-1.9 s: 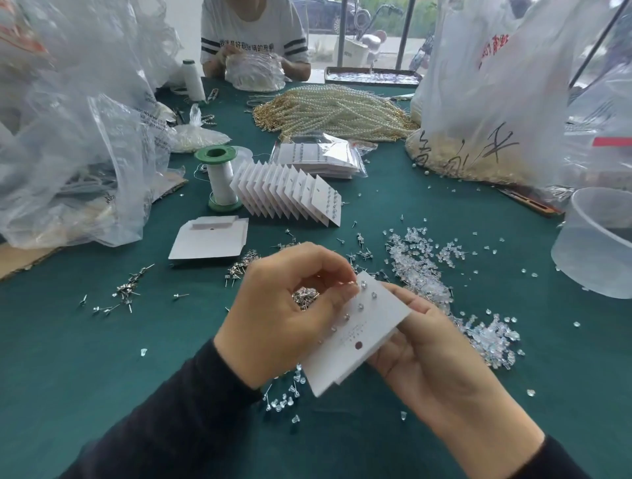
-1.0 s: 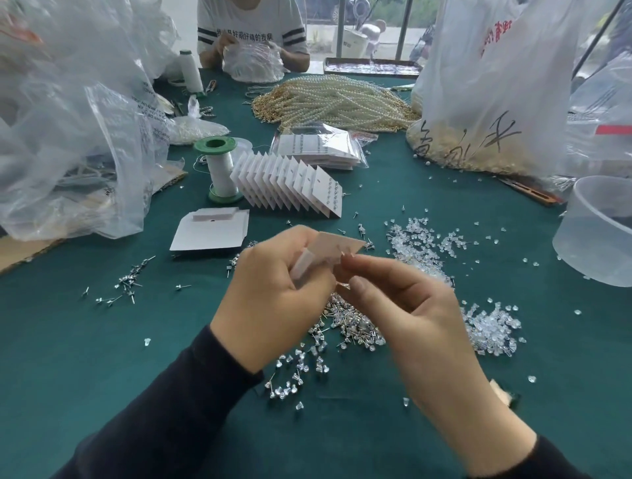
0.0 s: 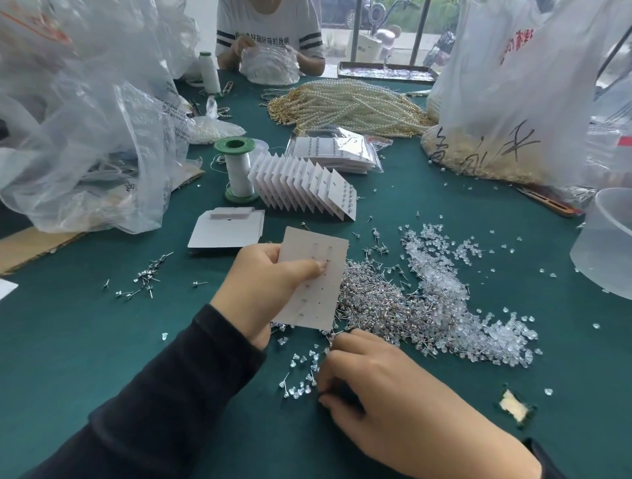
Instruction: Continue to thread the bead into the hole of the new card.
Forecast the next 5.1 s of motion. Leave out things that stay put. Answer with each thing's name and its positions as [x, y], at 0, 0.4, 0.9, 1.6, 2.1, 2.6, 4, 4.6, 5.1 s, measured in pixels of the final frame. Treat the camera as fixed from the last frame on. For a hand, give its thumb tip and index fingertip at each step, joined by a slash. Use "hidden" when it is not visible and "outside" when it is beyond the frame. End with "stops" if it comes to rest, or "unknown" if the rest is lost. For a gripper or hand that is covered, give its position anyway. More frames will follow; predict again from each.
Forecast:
white earring display card: [309, 278] [311, 282] [336, 304] [337, 308] [338, 306] [342, 301] [410, 293] [404, 304] [389, 318]
left hand: [326, 265]/[326, 258] [328, 267]/[327, 264] [351, 288]/[355, 286] [355, 292]/[358, 291] [354, 289]/[360, 287] [356, 284]/[361, 286] [279, 247]/[273, 256] [344, 260]/[330, 251] [378, 285]/[376, 279]
right hand: [316, 391]/[315, 390] [337, 377]/[333, 380] [370, 282]/[368, 282] [364, 291]/[360, 289] [366, 288]/[363, 291] [372, 285]/[367, 287] [411, 266]/[410, 263] [388, 311]/[371, 285] [385, 305]/[364, 287]

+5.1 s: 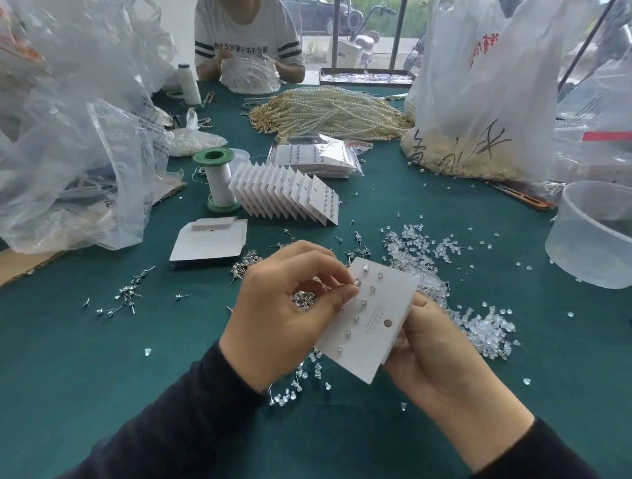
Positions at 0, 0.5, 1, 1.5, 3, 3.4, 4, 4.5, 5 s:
white earring display card: [367, 319] [370, 316] [379, 303] [293, 238] [331, 279] [331, 279] [338, 276] [333, 280] [361, 266]
left hand: [355, 288]/[353, 282] [356, 287]/[353, 285] [344, 316]/[365, 278] [295, 255]/[294, 255] [337, 300]/[340, 293] [344, 300]/[345, 296] [342, 295]/[348, 293] [339, 301]/[347, 302] [331, 253]/[338, 291]
right hand: [363, 307]/[342, 290] [365, 303]/[342, 285] [380, 288]/[361, 275] [327, 343]/[318, 345] [349, 298]/[350, 301] [350, 301]/[348, 302] [355, 298]/[353, 299] [350, 301]/[349, 303] [365, 293]/[364, 292]

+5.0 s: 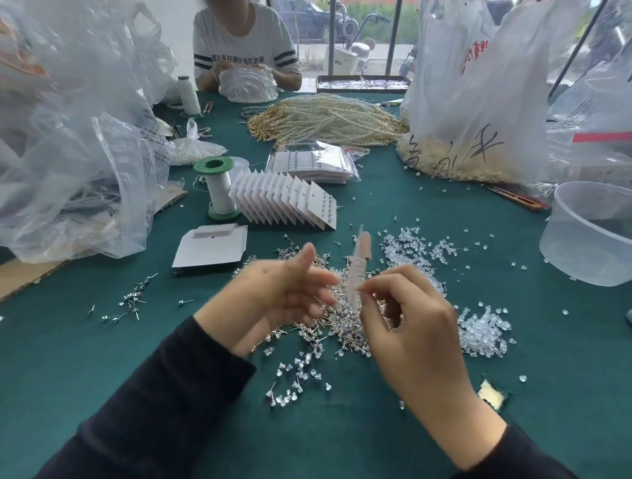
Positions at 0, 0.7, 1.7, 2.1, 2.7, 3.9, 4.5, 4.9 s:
white earring display card: [357, 269] [362, 281] [337, 298] [361, 278] [312, 257] [336, 282] [347, 298] [346, 296]
left hand: [327, 256]/[336, 293] [294, 270]/[295, 272] [343, 294]/[340, 290] [375, 312]/[357, 286] [296, 261]/[302, 277] [321, 278]/[318, 307] [334, 293]/[334, 319] [335, 291]/[324, 319]
right hand: [362, 294]/[362, 294] [373, 291]/[365, 285] [348, 302]/[335, 295] [349, 293]/[349, 294] [338, 316]/[344, 316] [351, 286]/[351, 287] [347, 297]/[346, 302] [347, 297]/[346, 300]

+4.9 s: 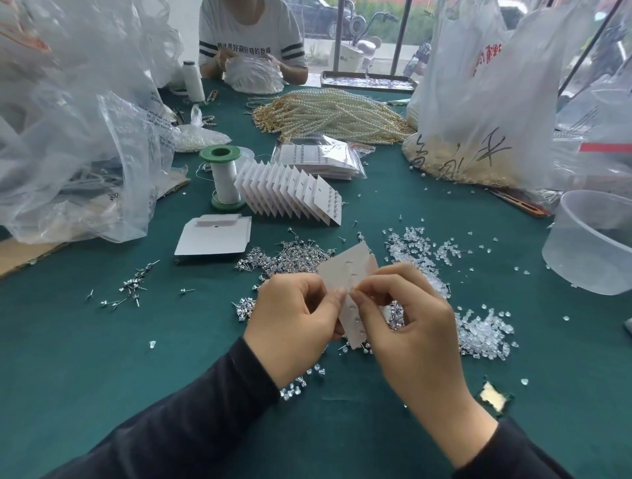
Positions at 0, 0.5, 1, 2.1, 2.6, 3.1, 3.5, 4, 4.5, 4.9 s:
white earring display card: [354, 292] [357, 295] [390, 278] [394, 278] [360, 297] [345, 309] [367, 289] [354, 282] [311, 254] [319, 263]
left hand: [343, 287]/[330, 314] [346, 280]/[328, 310] [276, 245]/[280, 237] [251, 264]/[254, 265] [344, 267]/[353, 260] [339, 267]/[345, 264] [400, 308]/[375, 266] [352, 260]/[346, 301] [286, 227]/[292, 271] [294, 233]/[297, 276]
right hand: [355, 293]/[355, 296] [352, 296]/[351, 295] [390, 274]/[390, 271] [411, 277]/[398, 272] [376, 291]/[362, 279] [363, 296]/[334, 283] [370, 285]/[373, 276] [366, 282]/[359, 265] [314, 372]/[321, 368] [352, 325]/[346, 326]

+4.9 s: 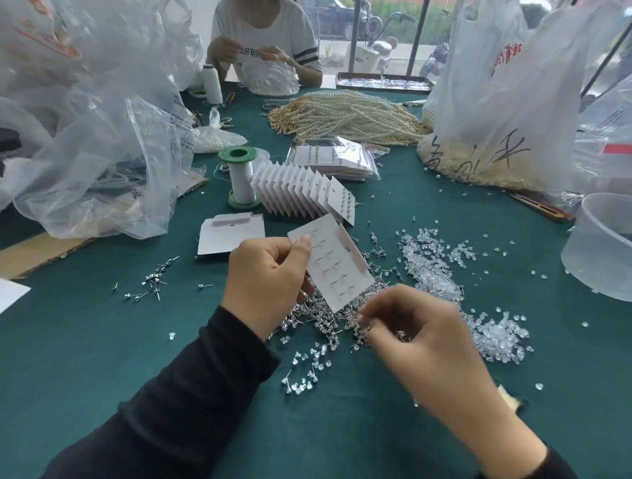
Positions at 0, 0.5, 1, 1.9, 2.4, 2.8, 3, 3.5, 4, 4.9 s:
white earring display card: [332, 262] [368, 301] [372, 310] [372, 319] [372, 324] [368, 326] [382, 304] [419, 290] [398, 291] [344, 321]
left hand: [308, 233]/[310, 274] [351, 269]/[322, 311] [360, 279]/[327, 320] [361, 284]/[337, 326] [365, 282]/[336, 321] [361, 282]/[334, 321] [358, 263]/[362, 295] [273, 261]/[266, 262] [279, 240]/[284, 244] [351, 268]/[356, 265]
right hand: [364, 323]/[357, 324] [380, 285]/[387, 286] [364, 294]/[363, 292] [358, 302]/[357, 299] [368, 305]/[364, 303] [361, 305]/[357, 305] [392, 284]/[388, 284] [427, 270]/[426, 267] [416, 278]/[405, 269] [367, 296]/[341, 282]

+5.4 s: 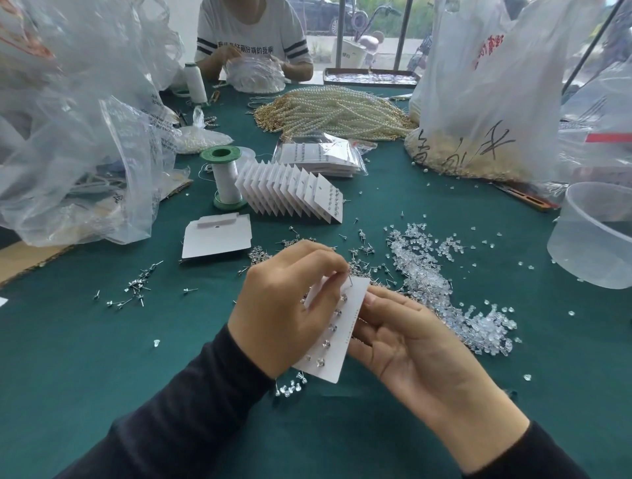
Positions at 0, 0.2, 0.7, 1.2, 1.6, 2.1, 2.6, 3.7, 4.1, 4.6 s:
white earring display card: [334, 326] [335, 326] [347, 297] [301, 260] [307, 282] [337, 316] [339, 322] [336, 332] [348, 332] [394, 290]
left hand: [337, 268]/[341, 267] [340, 271]/[343, 271] [388, 319]/[373, 280] [295, 220]/[308, 236] [299, 239]/[307, 255] [344, 267]/[342, 292] [342, 273]/[344, 296] [344, 279]/[335, 307] [373, 270]/[359, 307] [370, 315]/[375, 309]
right hand: [353, 299]/[328, 284] [357, 298]/[328, 284] [372, 289]/[358, 289] [330, 338]/[322, 342] [318, 358]/[314, 359] [352, 277]/[349, 274] [354, 282]/[350, 281] [351, 289]/[347, 287] [358, 282]/[358, 286] [417, 265]/[405, 250]

